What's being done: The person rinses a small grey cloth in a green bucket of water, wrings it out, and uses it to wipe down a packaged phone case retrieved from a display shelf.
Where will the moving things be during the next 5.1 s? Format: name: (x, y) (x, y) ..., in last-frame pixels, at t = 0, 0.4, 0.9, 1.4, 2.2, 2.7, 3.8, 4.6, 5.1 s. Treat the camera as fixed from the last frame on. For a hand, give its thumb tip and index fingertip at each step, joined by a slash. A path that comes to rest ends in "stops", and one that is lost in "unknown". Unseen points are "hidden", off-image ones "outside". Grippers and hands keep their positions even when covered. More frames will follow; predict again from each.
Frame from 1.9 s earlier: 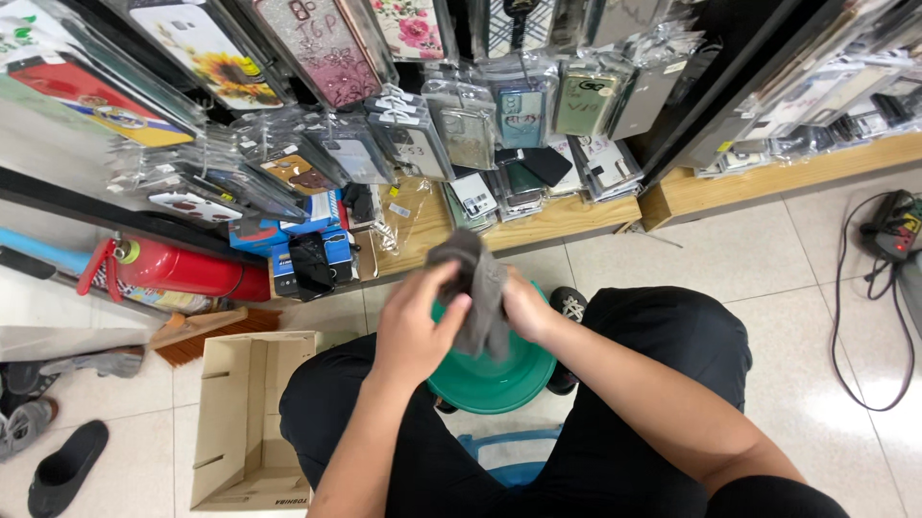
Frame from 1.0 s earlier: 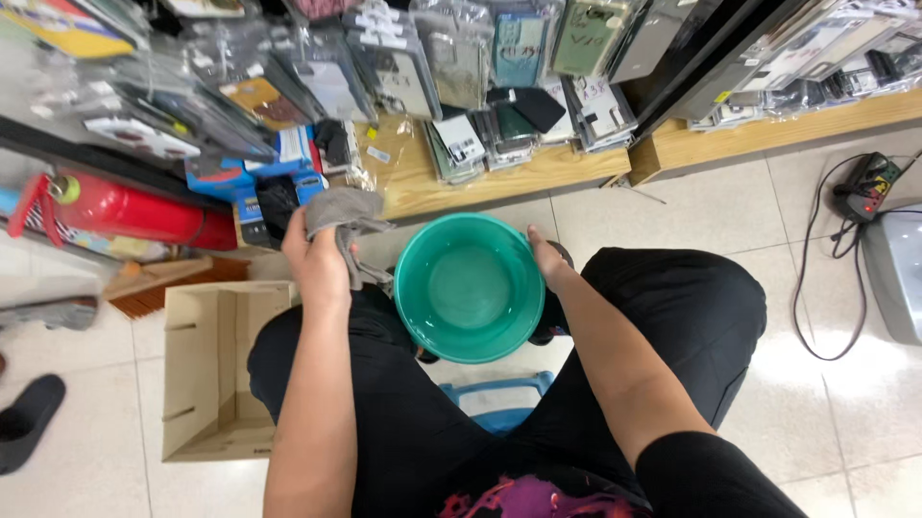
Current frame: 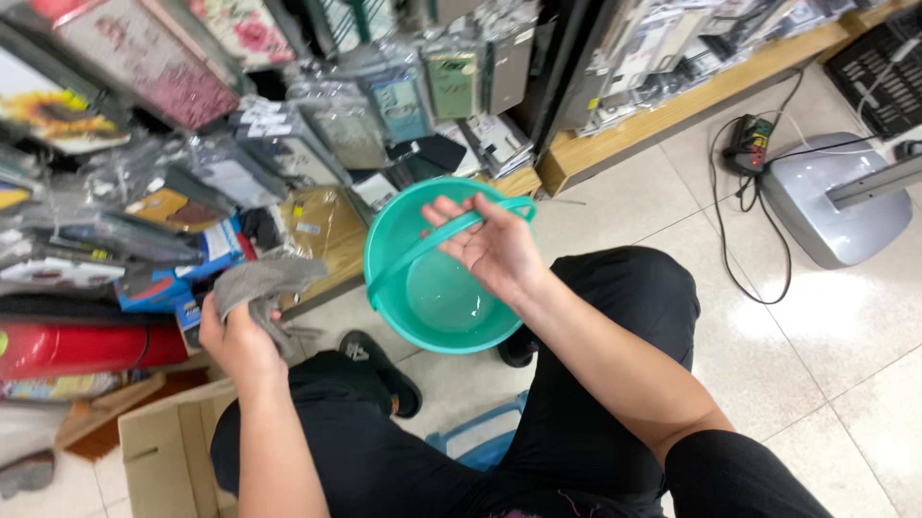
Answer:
grey cloth: (265, 291) (285, 276) (324, 262) (332, 265) (342, 264) (339, 253) (365, 221) (362, 193) (366, 204)
green plastic bucket: (447, 266) (586, 156) (647, 174) (615, 207) (620, 201) stops
left hand: (242, 289)/(237, 284) (259, 280)/(261, 270) (306, 263)/(298, 256) (330, 274)/(310, 264) (336, 275)/(315, 262) (336, 269)/(319, 253) (212, 172)/(292, 196) (257, 199)/(295, 195) (282, 206)/(281, 197)
right hand: (477, 193)/(466, 202) (639, 79)/(623, 84) (715, 109)/(709, 108) (683, 143)/(676, 148) (675, 245)/(710, 234) (467, 277)/(470, 241) (413, 70)/(361, 125) (432, 116)/(427, 96) (427, 141)/(424, 125)

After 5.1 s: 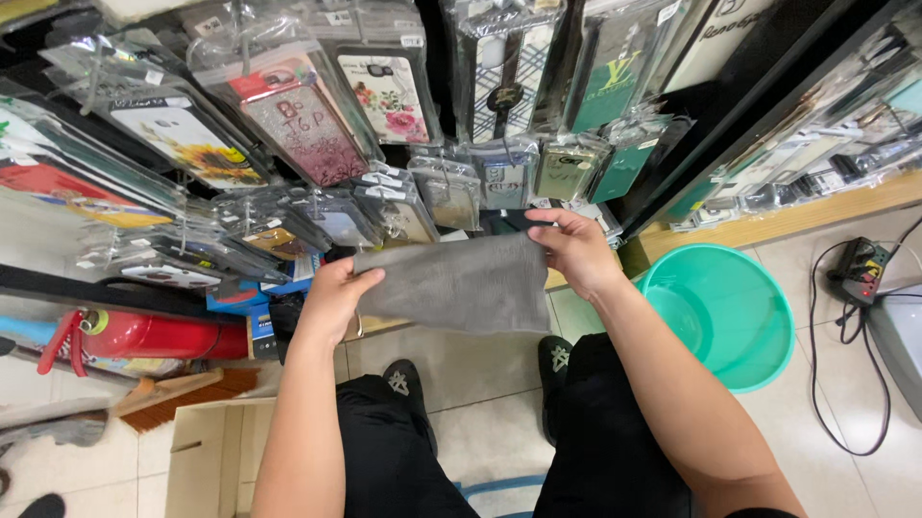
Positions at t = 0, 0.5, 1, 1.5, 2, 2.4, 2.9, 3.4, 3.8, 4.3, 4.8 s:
grey cloth: (458, 283) (439, 274) (429, 278) (460, 297) (445, 289) (443, 285) (442, 290) (438, 286) (456, 304) (420, 301) (424, 264)
left hand: (381, 272)/(381, 261) (378, 286)/(367, 256) (376, 298)/(370, 269) (457, 314)/(448, 285) (426, 294)/(418, 298) (406, 276)/(407, 287) (424, 299)/(405, 290) (414, 290)/(397, 286) (460, 306)/(451, 278) (364, 272)/(357, 274) (323, 263)/(319, 263)
right hand: (532, 235)/(531, 217) (507, 278)/(506, 246) (519, 256)/(510, 246) (450, 286)/(437, 280) (475, 284)/(472, 282) (475, 286)/(469, 259) (478, 268)/(478, 264) (478, 277)/(475, 258) (450, 295)/(448, 295) (478, 307)/(474, 302) (520, 242)/(517, 231)

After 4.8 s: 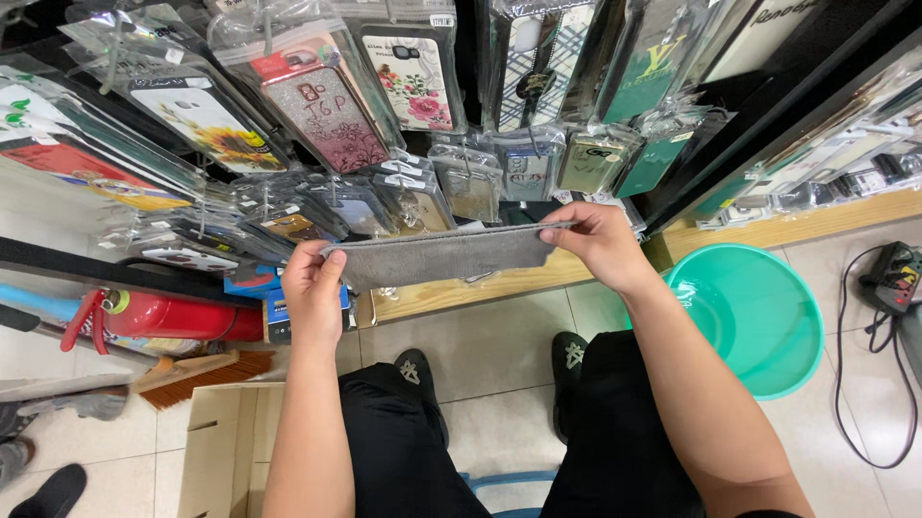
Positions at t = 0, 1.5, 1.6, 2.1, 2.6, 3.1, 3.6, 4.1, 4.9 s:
grey cloth: (444, 256) (470, 256) (470, 263) (472, 288) (472, 293) (470, 290) (474, 292) (480, 299) (476, 303)
left hand: (340, 252)/(337, 252) (386, 245)/(382, 246) (404, 250)/(398, 251) (479, 287)/(467, 278) (480, 291)/(463, 279) (472, 291)/(462, 277) stops
right hand: (544, 237)/(541, 225) (553, 219)/(555, 217) (538, 232)/(539, 229) (480, 276)/(475, 261) (482, 281)/(475, 269) (483, 284)/(476, 269) (476, 288)/(475, 279) (468, 288)/(473, 280) (476, 288)/(474, 288)

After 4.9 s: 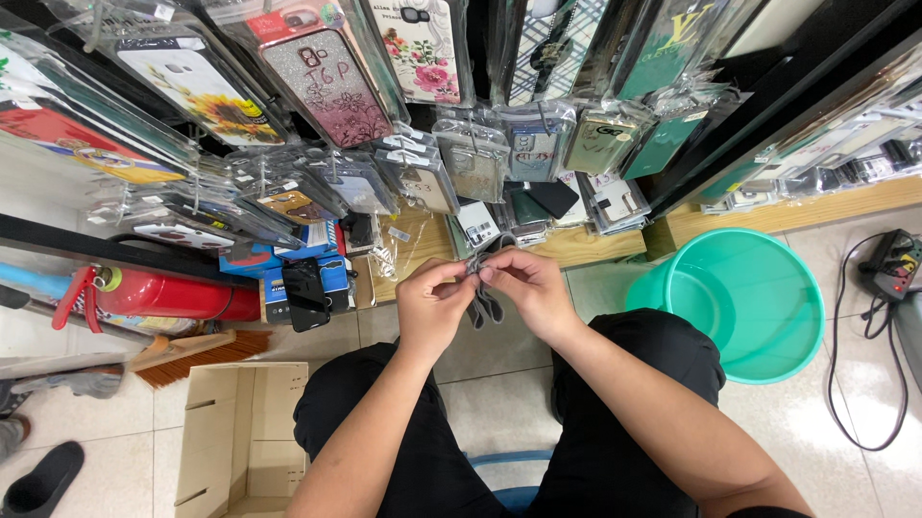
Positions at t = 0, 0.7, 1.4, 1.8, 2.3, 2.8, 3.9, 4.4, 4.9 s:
grey cloth: (483, 288) (474, 279) (452, 282) (446, 280) (454, 270) (487, 309) (474, 368) (509, 384) (523, 311)
left hand: (476, 278)/(469, 263) (480, 277)/(471, 259) (437, 289)/(437, 281) (411, 272)/(412, 268) (414, 265)/(415, 256) (493, 304)/(475, 303) (472, 370)/(469, 315) (472, 343)/(467, 335) (409, 197)/(392, 141)
right hand: (482, 272)/(481, 272) (488, 279)/(473, 277) (480, 295)/(479, 257) (487, 282)/(492, 274) (505, 267)/(510, 257) (488, 295)/(486, 260) (492, 374)/(483, 366) (621, 414)/(508, 307) (536, 303)/(512, 305)

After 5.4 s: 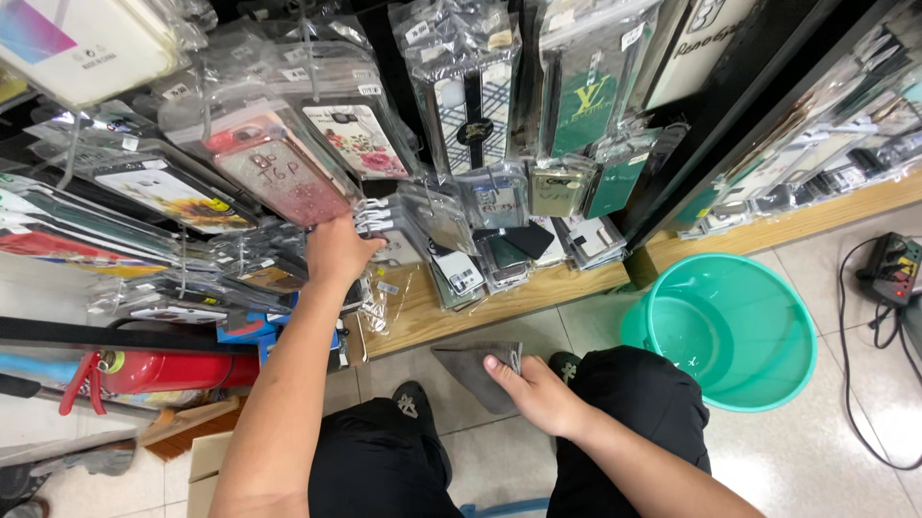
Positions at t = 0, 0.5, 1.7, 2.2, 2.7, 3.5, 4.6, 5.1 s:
grey cloth: (478, 371) (480, 376) (540, 332) (536, 333) (543, 326) (432, 367) (408, 388) (409, 367)
packaged phone case marked C53: (395, 242) (398, 264) (416, 306) (407, 311) (412, 313) (378, 317) (381, 313) (389, 326)
bunch of packaged phone cases: (377, 219) (386, 246) (421, 302) (424, 311) hidden hidden hidden hidden
left hand: (384, 242)/(354, 236) (393, 271)/(367, 246) (406, 283)/(380, 283) (410, 308)/(394, 323) (415, 317)/(402, 319) (336, 317)/(377, 280) (325, 313)/(384, 288) (342, 312)/(411, 294)
right hand: (487, 359)/(527, 382) (491, 361)/(504, 401) (571, 305)/(566, 301) (565, 304)/(557, 302) (565, 295)/(559, 303) (425, 422)/(403, 338) (399, 466)/(372, 407) (408, 413)/(383, 363)

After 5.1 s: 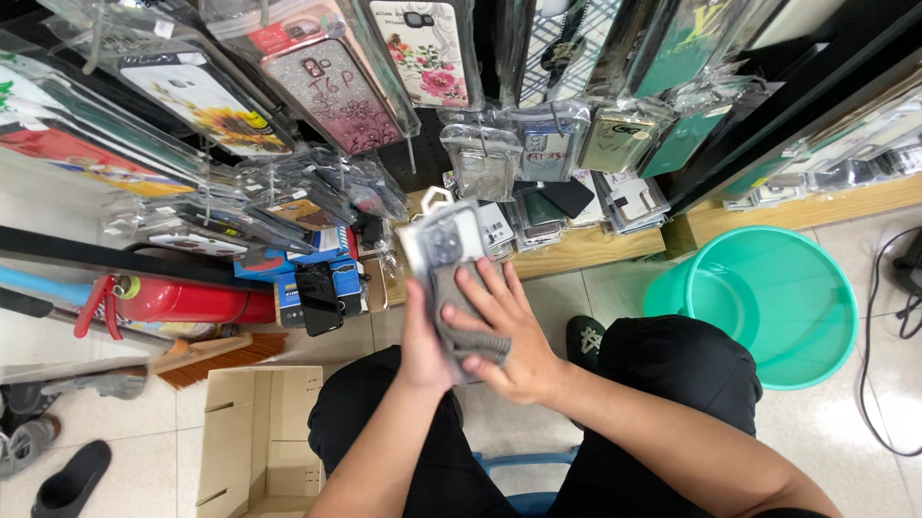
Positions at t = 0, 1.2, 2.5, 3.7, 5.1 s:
grey cloth: (468, 319) (444, 355) (451, 346) (446, 359) (554, 272)
packaged phone case marked C53: (448, 273) (387, 261) (388, 258) (392, 262) (486, 300)
left hand: (401, 254)/(474, 241) (333, 269)/(410, 227) (336, 264)/(393, 219) (343, 273)/(411, 230) (455, 306)/(452, 268)
right hand: (466, 367)/(440, 312) (449, 416)/(412, 379) (478, 384)/(428, 343) (450, 424)/(411, 386) (594, 231)/(526, 212)

